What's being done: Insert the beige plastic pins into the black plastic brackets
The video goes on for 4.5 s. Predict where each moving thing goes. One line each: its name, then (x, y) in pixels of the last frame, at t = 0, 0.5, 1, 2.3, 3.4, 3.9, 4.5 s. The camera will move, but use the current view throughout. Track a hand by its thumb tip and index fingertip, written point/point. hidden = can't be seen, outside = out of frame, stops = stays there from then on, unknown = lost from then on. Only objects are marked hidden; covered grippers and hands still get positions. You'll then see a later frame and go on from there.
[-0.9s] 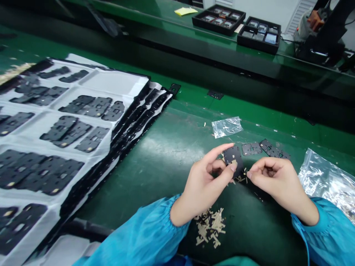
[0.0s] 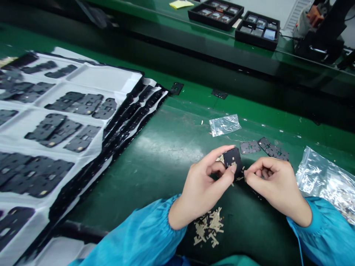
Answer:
right hand: (250, 174)/(248, 181) (247, 176)/(246, 181) (246, 178)/(245, 180) stops

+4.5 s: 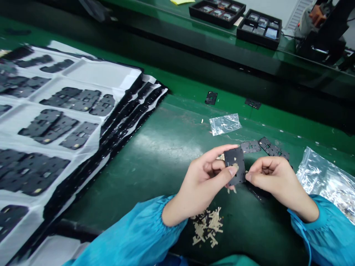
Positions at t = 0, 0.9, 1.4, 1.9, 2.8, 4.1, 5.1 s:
left hand: (236, 168)/(238, 147) (235, 167)/(236, 147) (234, 165)/(234, 145) (238, 164)/(236, 145) (243, 161)/(241, 151) (220, 216)/(221, 217) (218, 221)/(216, 228)
right hand: (244, 178)/(247, 183) (242, 177)/(251, 181) (239, 176)/(244, 184) (241, 175)/(246, 182) (237, 175)/(244, 180) (230, 209)/(231, 213) (229, 218)/(228, 224)

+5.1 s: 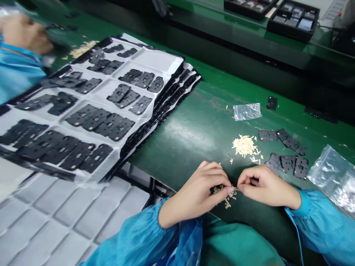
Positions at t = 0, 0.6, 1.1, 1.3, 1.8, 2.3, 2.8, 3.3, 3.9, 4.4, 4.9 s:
beige plastic pin: (235, 189) (240, 182) (247, 188) (249, 166) (253, 160) (254, 159) (249, 161) (250, 162) (253, 156) (255, 157) (256, 158)
left hand: (233, 189)/(230, 194) (228, 186)/(223, 190) (243, 187)/(245, 193) (242, 169)/(246, 176) (251, 164)/(251, 173) (252, 161)/(256, 169) (244, 162)/(248, 169) (246, 161)/(248, 167) (244, 156)/(248, 155) (252, 161)/(255, 161) (250, 157)/(253, 158)
right hand: (242, 190)/(240, 194) (248, 185)/(246, 192) (256, 187)/(252, 193) (256, 168)/(254, 168) (256, 164)/(253, 173) (257, 163)/(254, 169) (261, 157)/(260, 164) (250, 165)/(250, 165) (257, 161)/(254, 163) (258, 161)/(255, 166) (262, 162)/(258, 166)

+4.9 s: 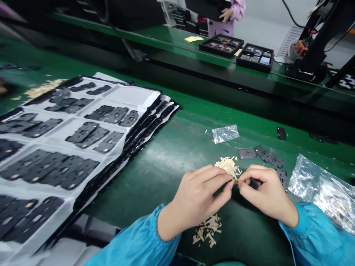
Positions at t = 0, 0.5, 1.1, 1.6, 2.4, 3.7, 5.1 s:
black plastic bracket: (281, 134) (281, 134) (281, 134) (281, 134) (298, 138) (229, 162) (230, 161)
beige plastic pin: (236, 181) (236, 183) (236, 182) (235, 187) (232, 172) (242, 175) (242, 176)
left hand: (229, 182)/(233, 182) (232, 183)/(235, 187) (231, 183)/(236, 183) (233, 189)/(238, 198) (232, 178)/(235, 173) (231, 164)/(233, 154) (230, 165)/(233, 156)
right hand: (243, 184)/(239, 189) (242, 188)/(238, 194) (238, 184)/(238, 186) (240, 188)/(239, 190) (297, 142)/(309, 130) (250, 169)/(247, 173) (248, 170)/(247, 177)

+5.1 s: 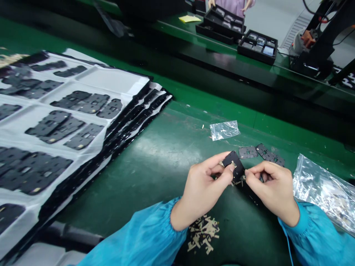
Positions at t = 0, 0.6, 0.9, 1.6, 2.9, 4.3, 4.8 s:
black plastic bracket: (234, 166) (235, 166) (234, 166) (234, 166) (236, 169) (236, 167) (243, 174)
left hand: (231, 166)/(234, 156) (231, 167)/(235, 156) (231, 167)/(235, 156) (231, 167)/(234, 156) (231, 170)/(237, 157) (237, 165)/(233, 156) (243, 172)/(241, 164)
right hand: (250, 172)/(249, 179) (250, 172)/(249, 180) (251, 172)/(250, 179) (248, 174)/(245, 177) (247, 175)/(247, 179) (240, 183)/(240, 178) (248, 177)/(249, 188)

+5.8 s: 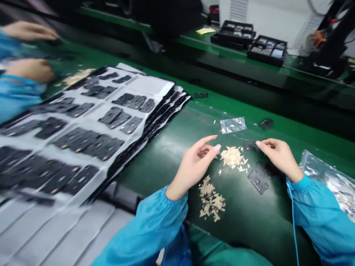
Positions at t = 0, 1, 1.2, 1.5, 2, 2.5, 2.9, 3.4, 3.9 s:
beige plastic pin: hidden (228, 199) (231, 185) (232, 181) (239, 173) (240, 171) (241, 172) (242, 170) (240, 176)
left hand: (221, 148)/(218, 139) (225, 198)/(230, 199) (227, 187)/(232, 192) (229, 184)/(233, 190) (234, 177)/(238, 176) (234, 172)/(236, 174) (235, 175)/(240, 174) (233, 166)/(233, 169) (235, 174)/(239, 180)
right hand: (255, 145)/(257, 152) (227, 204)/(231, 205) (232, 186)/(232, 191) (234, 182)/(235, 185) (242, 179)/(240, 183) (245, 178)/(241, 182) (243, 176)/(241, 182) (246, 175)/(243, 178) (242, 177)/(242, 181)

